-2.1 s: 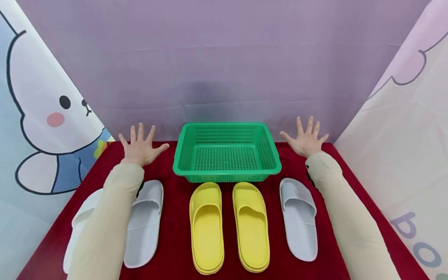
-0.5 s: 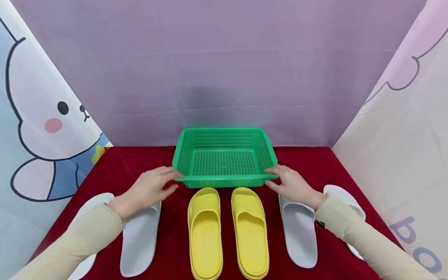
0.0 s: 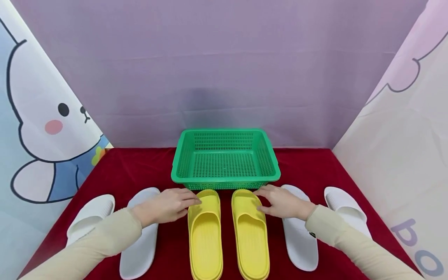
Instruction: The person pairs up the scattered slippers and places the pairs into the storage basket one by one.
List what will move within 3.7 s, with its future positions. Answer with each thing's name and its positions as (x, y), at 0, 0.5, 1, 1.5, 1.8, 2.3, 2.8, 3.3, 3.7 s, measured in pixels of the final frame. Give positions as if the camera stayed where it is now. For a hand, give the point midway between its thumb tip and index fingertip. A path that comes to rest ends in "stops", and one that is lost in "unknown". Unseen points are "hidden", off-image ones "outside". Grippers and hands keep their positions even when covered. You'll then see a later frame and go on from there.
yellow slipper: (205, 234) (205, 234) (206, 232) (207, 231) (209, 231) (205, 227) (200, 205) (199, 188) (198, 181)
yellow slipper: (251, 233) (251, 233) (251, 232) (250, 232) (253, 230) (265, 232) (274, 223) (275, 200) (274, 181)
left hand: (193, 207) (205, 216) (207, 219) (206, 218) (202, 217) (189, 216) (184, 201) (183, 186) (184, 179)
right hand: (254, 202) (244, 210) (242, 210) (243, 209) (247, 209) (259, 211) (275, 195) (286, 174) (293, 160)

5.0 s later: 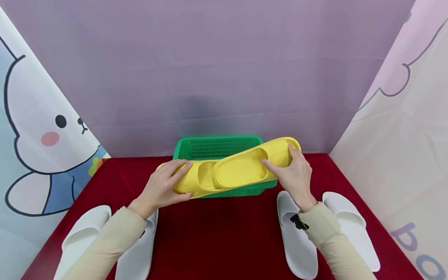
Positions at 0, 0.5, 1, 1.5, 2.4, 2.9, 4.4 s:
yellow slipper: (257, 164) (252, 166) (248, 168) (244, 170) (238, 169) (239, 167) (236, 175)
left hand: (191, 178) (198, 178) (201, 178) (198, 179) (199, 179) (200, 179) (192, 185)
right hand: (276, 152) (270, 155) (266, 158) (261, 159) (254, 158) (256, 155) (250, 177)

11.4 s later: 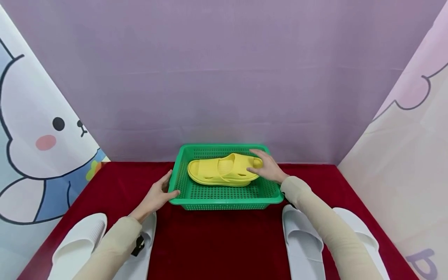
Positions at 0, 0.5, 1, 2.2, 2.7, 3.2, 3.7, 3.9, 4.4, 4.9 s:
yellow slipper: (218, 173) (216, 188) stops
yellow slipper: (234, 168) (236, 179) stops
light gray slipper: (142, 253) (142, 253) (142, 253) (142, 253) (142, 253) (142, 253) (132, 254) (132, 254) (146, 252) (164, 244)
left hand: (174, 180) (172, 174) (177, 175) (138, 222) (130, 229) (138, 236) (136, 239) (135, 241) (135, 241) (147, 238)
right hand: (247, 159) (251, 157) (265, 168) (297, 218) (297, 225) (296, 224) (297, 224) (297, 224) (300, 222) (309, 212)

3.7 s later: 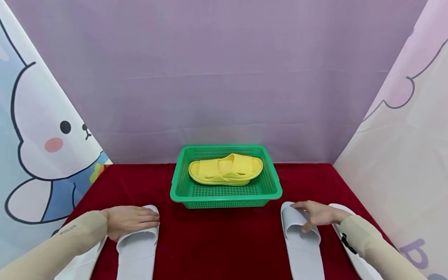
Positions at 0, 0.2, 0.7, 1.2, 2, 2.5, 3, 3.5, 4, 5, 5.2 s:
light gray slipper: (137, 247) (137, 248) (152, 245) (168, 235) (190, 195) (200, 189) (209, 188) (213, 187) (208, 187) (205, 180) (207, 180)
light gray slipper: (302, 243) (302, 243) (303, 241) (306, 234) (290, 205) (284, 191) (272, 184) (262, 179) (253, 176) (246, 172) (244, 174)
left hand: (140, 237) (139, 238) (139, 238) (151, 233) (169, 197) (181, 190) (190, 188) (195, 187) (198, 185) (203, 179) (205, 179)
right hand: (295, 219) (295, 219) (298, 217) (306, 206) (308, 182) (306, 173) (295, 168) (286, 164) (276, 162) (265, 164) (262, 165)

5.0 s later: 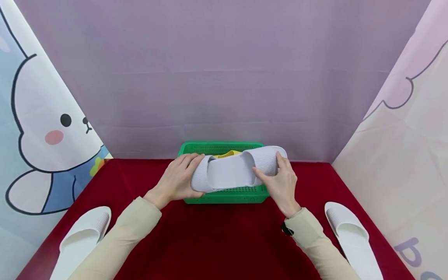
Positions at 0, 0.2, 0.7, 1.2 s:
light gray slipper: (205, 174) (207, 174) (211, 175) (216, 173)
left hand: (203, 174) (205, 174) (208, 176) (214, 173)
right hand: (265, 161) (262, 162) (256, 164) (253, 164)

